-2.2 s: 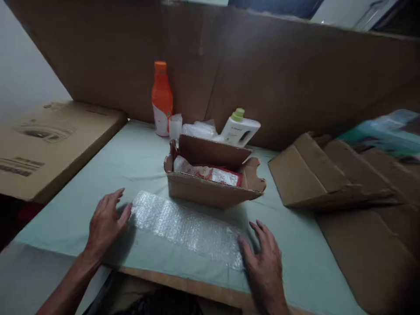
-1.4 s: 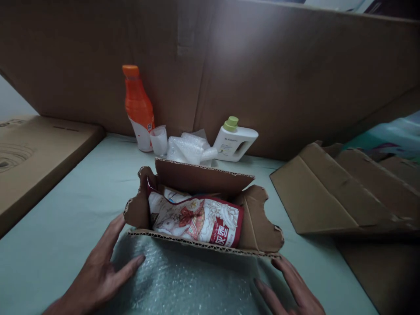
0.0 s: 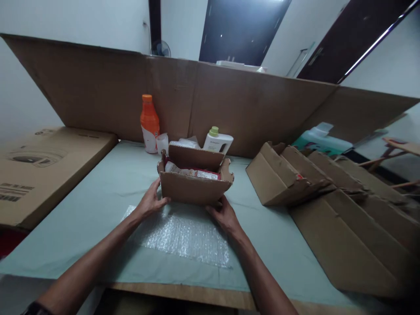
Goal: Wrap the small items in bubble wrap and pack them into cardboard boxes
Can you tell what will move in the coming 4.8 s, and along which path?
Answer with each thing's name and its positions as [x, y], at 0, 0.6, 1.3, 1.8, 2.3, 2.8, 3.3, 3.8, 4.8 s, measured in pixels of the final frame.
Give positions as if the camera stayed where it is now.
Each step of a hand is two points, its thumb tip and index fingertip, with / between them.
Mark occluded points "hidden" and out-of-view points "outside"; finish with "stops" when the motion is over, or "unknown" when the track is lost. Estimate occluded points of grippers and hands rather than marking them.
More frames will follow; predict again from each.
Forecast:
cardboard box with white snack pouch: [194, 179] [193, 168] stops
long bubble wrap strip: [178, 236] [178, 236] [183, 272] [180, 265] [183, 238] [184, 236] [187, 240] [185, 243] [180, 241]
left hand: [170, 196]/[166, 177] [150, 205]/[149, 191] [161, 207]/[168, 201] [169, 261]/[178, 242] [166, 254]/[169, 228] [167, 254]/[171, 231] [168, 262]/[173, 248] [171, 274]/[178, 257] [169, 248]/[167, 229]
right hand: [208, 206]/[212, 193] [216, 213]/[216, 203] outside/[204, 293] outside/[188, 313] [198, 285]/[197, 261] [189, 278]/[181, 276] [191, 269]/[187, 264] [189, 276]/[184, 268] [191, 261]/[188, 247]

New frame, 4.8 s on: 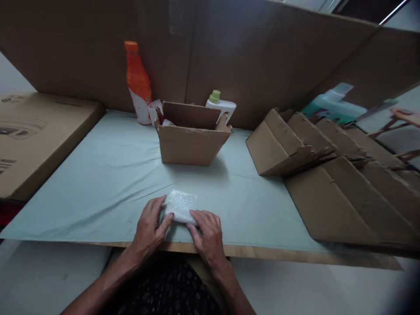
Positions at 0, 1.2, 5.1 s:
long bubble wrap strip: [180, 207] [265, 156] hidden
left hand: [170, 213]/[167, 197] [176, 149]/[183, 148] unknown
right hand: [191, 223]/[188, 212] [259, 166]/[260, 163] [146, 160]/[145, 153]

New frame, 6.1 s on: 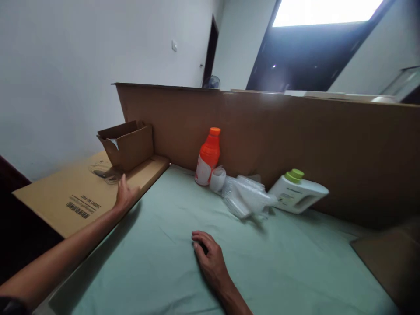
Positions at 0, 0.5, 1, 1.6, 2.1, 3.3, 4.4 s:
cardboard box with red cracker packet: [390, 262] [390, 262] [417, 280] outside [303, 280] [296, 273] outside
wide bubble wrap sheet: [244, 198] [244, 198] [244, 198] [244, 198] [244, 198] hidden outside
left hand: [139, 185]/[128, 174] outside/[220, 296] outside outside/[215, 280] [232, 301]/[230, 262] unknown
right hand: [197, 242]/[191, 239] outside/[230, 303] outside outside outside outside outside

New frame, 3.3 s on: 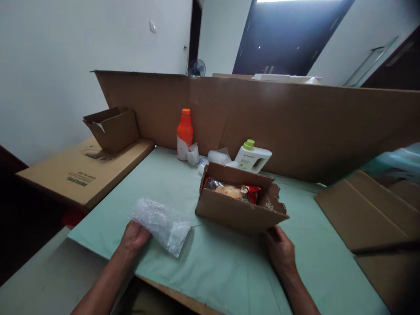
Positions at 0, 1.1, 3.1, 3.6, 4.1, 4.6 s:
wide bubble wrap sheet: hidden [202, 276] outside [210, 276] [211, 275] [215, 277]
right hand: [267, 232]/[266, 227] [233, 312]/[227, 280] outside/[291, 313] [238, 277]/[236, 257] outside [250, 307]/[242, 305]

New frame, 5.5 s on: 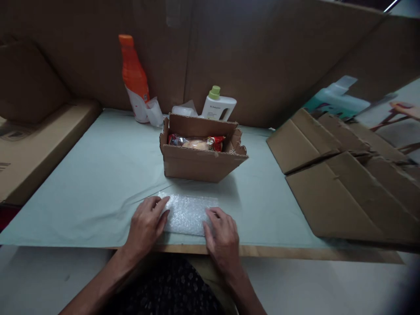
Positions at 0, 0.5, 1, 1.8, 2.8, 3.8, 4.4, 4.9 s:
cardboard box with red cracker packet: [201, 151] [201, 151] [201, 134] [199, 137] stops
wide bubble wrap sheet: [188, 215] [188, 215] [188, 215] [187, 221] [192, 208] [193, 211] [195, 227] [214, 202]
left hand: [165, 208]/[168, 198] [164, 181]/[161, 165] [170, 160]/[167, 145] [177, 186]/[184, 171] [175, 219]/[179, 206] [182, 213]/[182, 200] [190, 228]/[194, 219] [187, 165]/[191, 141]
right hand: [208, 221]/[204, 209] [223, 184]/[227, 174] [217, 165]/[218, 158] [204, 247]/[204, 220] [206, 223]/[206, 210] [198, 227]/[192, 216] [197, 237]/[203, 203] [218, 207]/[215, 201]

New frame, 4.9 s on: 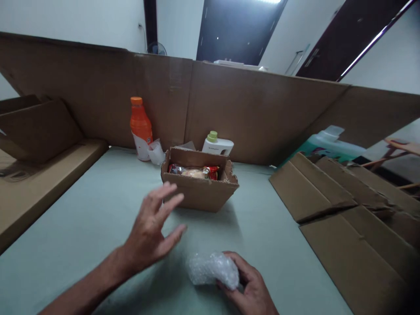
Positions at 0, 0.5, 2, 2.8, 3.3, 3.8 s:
cardboard box with red cracker packet: [198, 180] [199, 183] [202, 199] [194, 230] [179, 224] [172, 212]
wide bubble wrap sheet: [213, 270] [255, 170] [220, 207] [183, 256] [160, 245] [148, 221]
left hand: [179, 221]/[184, 196] [171, 198]/[179, 196] [171, 225]/[162, 204] [163, 211]/[165, 189] [138, 280]/[147, 247] [135, 271]/[119, 233]
right hand: [217, 278]/[214, 268] [253, 176]/[257, 164] [217, 219]/[217, 211] unknown

